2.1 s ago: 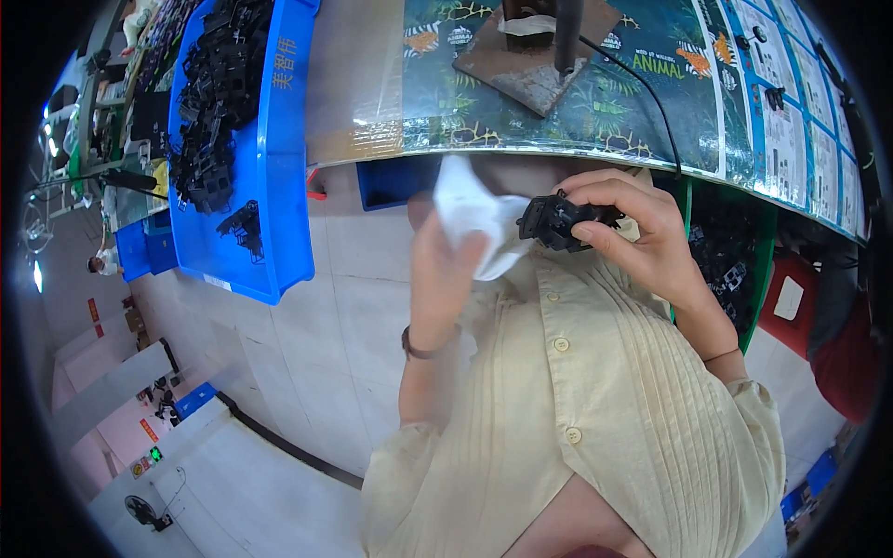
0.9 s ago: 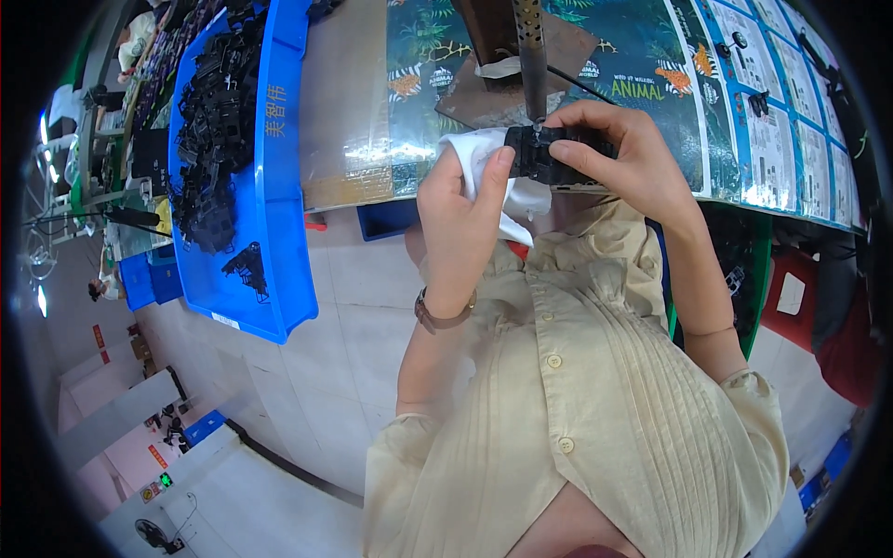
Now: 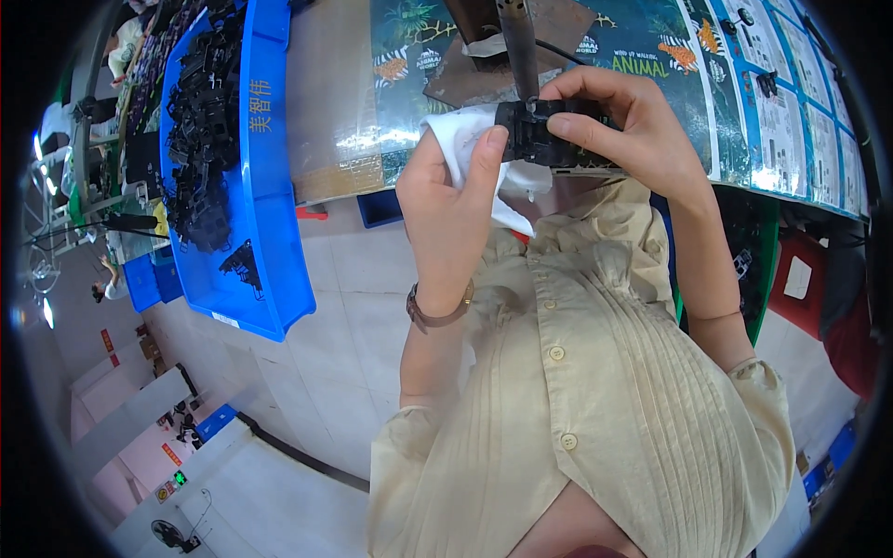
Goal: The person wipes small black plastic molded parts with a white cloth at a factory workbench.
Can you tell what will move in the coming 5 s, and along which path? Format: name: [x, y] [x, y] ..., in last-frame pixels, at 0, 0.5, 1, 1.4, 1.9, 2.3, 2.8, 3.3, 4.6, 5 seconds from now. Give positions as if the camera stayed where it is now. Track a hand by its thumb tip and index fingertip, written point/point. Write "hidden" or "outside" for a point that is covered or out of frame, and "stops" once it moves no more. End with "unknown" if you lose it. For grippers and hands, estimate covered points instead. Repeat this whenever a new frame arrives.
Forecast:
white cloth: [460, 139] [465, 139] [457, 141] [457, 140] [458, 137] [459, 136] [461, 130] [465, 160] [480, 147] [487, 147]

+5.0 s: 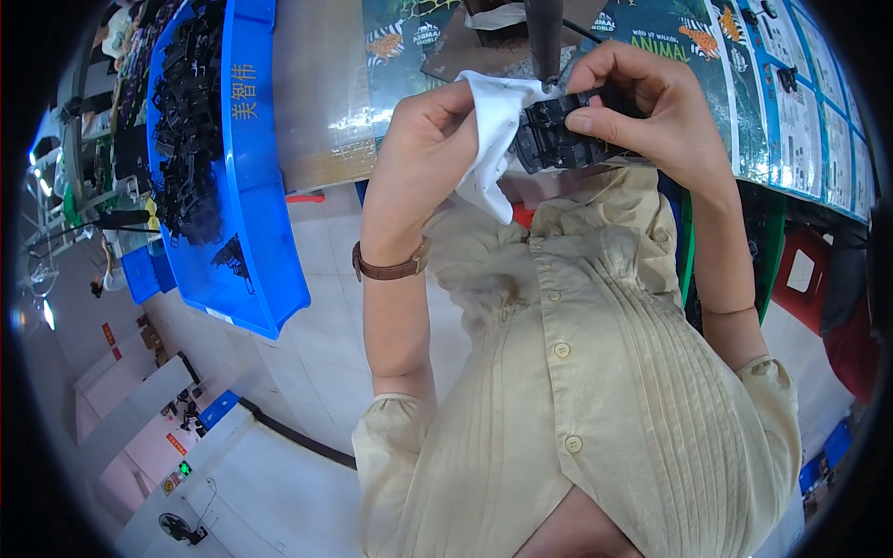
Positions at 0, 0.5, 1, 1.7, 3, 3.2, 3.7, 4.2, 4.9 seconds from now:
white cloth: [493, 130] [532, 146] [529, 159] [537, 167] [472, 252] [489, 169] [505, 124] [502, 126] [504, 118]
black plastic molded part: [561, 133] [570, 172] [576, 182] [571, 195] [575, 113] [579, 111] stops
left hand: [495, 105]/[512, 98] [527, 149]/[533, 144] [523, 150]/[537, 140] [529, 169]/[541, 157] [446, 229]/[469, 205] [482, 152]/[485, 125] [511, 106]/[520, 98] [510, 104]/[520, 101] [521, 107]/[523, 97]
right hand: [579, 121]/[583, 99] [578, 170]/[582, 139] [578, 175]/[580, 145] [577, 182]/[577, 150] [599, 112]/[583, 92] [601, 110]/[588, 89] [607, 104]/[588, 82] [607, 107]/[591, 85] [615, 104]/[598, 82]

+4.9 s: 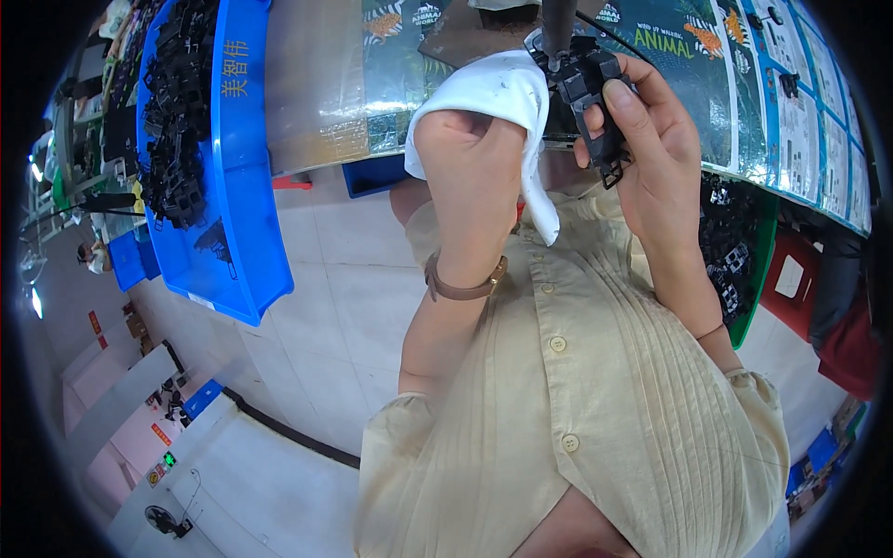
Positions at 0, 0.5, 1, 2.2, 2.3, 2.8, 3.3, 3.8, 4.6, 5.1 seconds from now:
white cloth: [502, 100] [504, 105] [503, 102] [520, 168] [519, 173] [492, 199] [509, 162] [534, 153] [520, 109] [519, 106]
black plastic molded part: [586, 95] [584, 96] [588, 96] [590, 133] [590, 133] [595, 129] [591, 138] [593, 116] [585, 95] [584, 93]
left hand: [522, 90]/[524, 80] [517, 95]/[520, 75] [520, 90]/[525, 81] [507, 141]/[527, 121] [498, 138]/[526, 124] [455, 159]/[479, 138] [531, 154]/[527, 128] [516, 121]/[538, 124] [505, 85]/[531, 88] [508, 83]/[531, 88]
right hand: [620, 91]/[602, 70] [613, 96]/[600, 72] [616, 94]/[601, 70] [616, 159]/[613, 119] [615, 160]/[609, 120] [617, 156]/[611, 118] [620, 166]/[619, 123] [619, 138]/[618, 106] [616, 100]/[605, 70] [618, 102]/[605, 67]

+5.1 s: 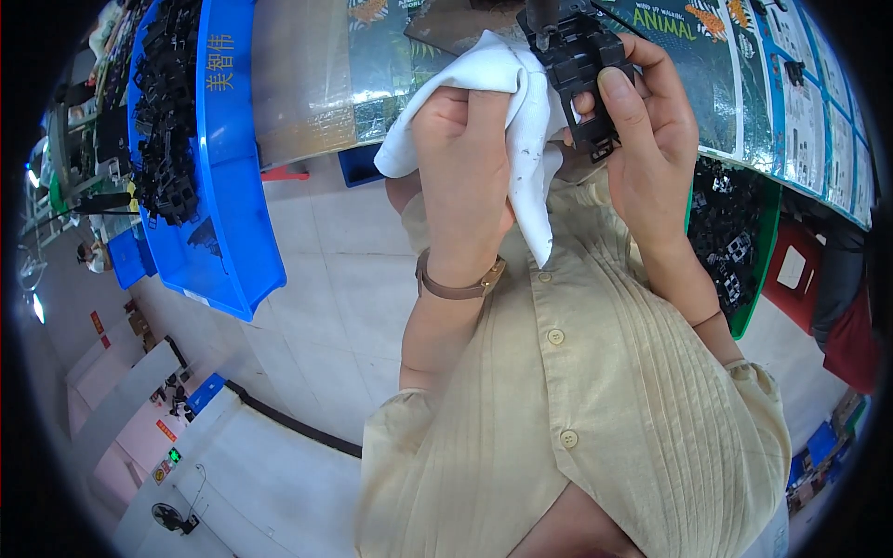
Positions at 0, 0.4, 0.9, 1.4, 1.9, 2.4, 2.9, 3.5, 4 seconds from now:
white cloth: [509, 86] [507, 86] [513, 90] [520, 141] [504, 138] [481, 139] [510, 149] [381, 291] [250, 159]
black plastic molded part: [580, 73] [577, 71] [578, 84] [595, 116] [593, 127] [593, 139] [596, 136] hidden hidden
left hand: [497, 63]/[523, 68] [493, 60]/[525, 66] [512, 74]/[533, 85] [530, 144]/[543, 122] [525, 148]/[523, 129] [492, 147]/[490, 120] [560, 170]/[565, 156] [315, 261]/[314, 262] [157, 134]/[132, 126]
right hand: [617, 81]/[602, 46] [614, 73]/[598, 42] [607, 100]/[601, 68] [619, 145]/[618, 102] [616, 162]/[622, 118] [624, 164]/[618, 121] [630, 146]/[607, 120] [734, 237]/[731, 225] [741, 236]/[745, 230]

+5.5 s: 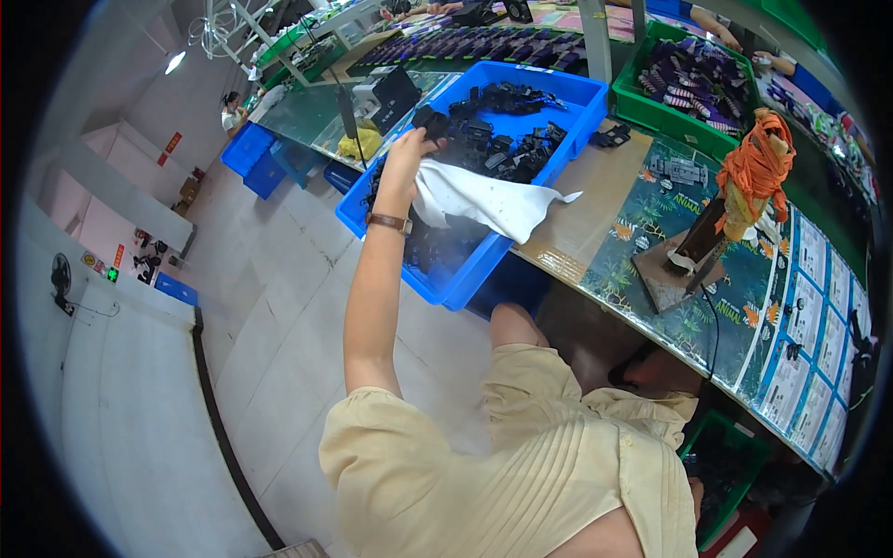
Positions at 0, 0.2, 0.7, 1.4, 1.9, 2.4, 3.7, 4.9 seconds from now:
white cloth: [481, 199] [482, 220] [594, 382] [580, 384] [576, 350] [626, 324] [633, 320] [634, 321]
black plastic molded part: [431, 123] [446, 139] [618, 358] [638, 359] [659, 340] [670, 318] stops
left hand: [425, 133]/[439, 136] [448, 155]/[457, 141] [616, 345]/[633, 332] [609, 355]/[614, 331] [564, 349]/[561, 357] [634, 289]/[649, 285] [633, 298]/[649, 290] [633, 290]/[645, 283]
right hand: [688, 485]/[687, 484] [699, 466]/[698, 465] [678, 363]/[674, 341] [652, 368]/[660, 352] [669, 346]/[672, 334] [679, 321]/[681, 314] stops

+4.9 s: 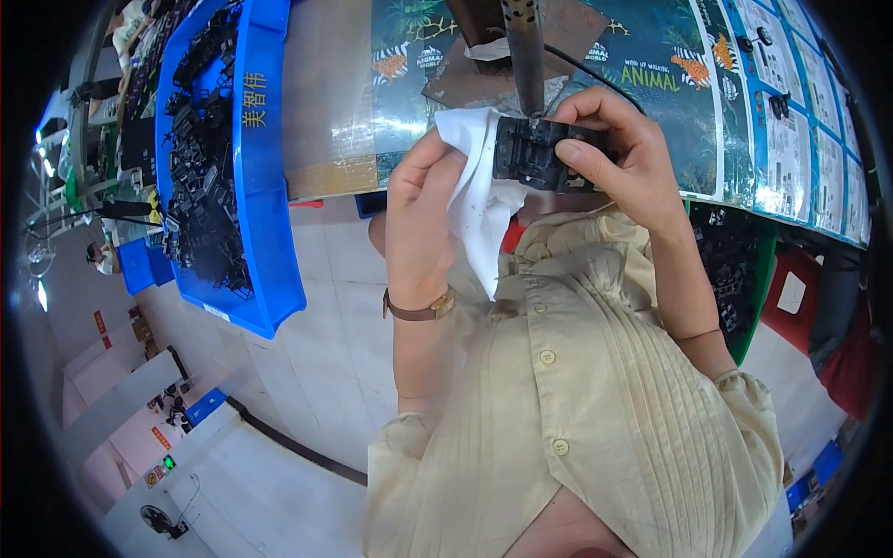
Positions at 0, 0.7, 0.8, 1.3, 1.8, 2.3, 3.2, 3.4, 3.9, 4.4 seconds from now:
white cloth: [483, 193] [478, 194] [476, 194] [479, 188] [476, 168] [521, 207] [526, 212] [483, 197] [545, 173] [550, 178]
black plastic molded part: [544, 155] [544, 151] [543, 151] [548, 151] [546, 155] [565, 219] [566, 239] [591, 165] [582, 149] [582, 152]
left hand: [448, 150]/[465, 122] [442, 155]/[455, 125] [441, 155]/[454, 125] [445, 152]/[457, 119] [459, 128]/[476, 111] [525, 194]/[520, 197] [520, 204]/[528, 211] [453, 161]/[472, 148] [547, 182]/[536, 151] [542, 164]/[544, 149]
right hand: [563, 152]/[563, 129] [565, 149]/[562, 122] [564, 148]/[562, 121] [566, 146]/[564, 119] [563, 150]/[563, 125] [567, 208]/[569, 181] [571, 247]/[571, 215] [609, 158]/[601, 141] [603, 136]/[586, 129] [611, 135]/[590, 127]

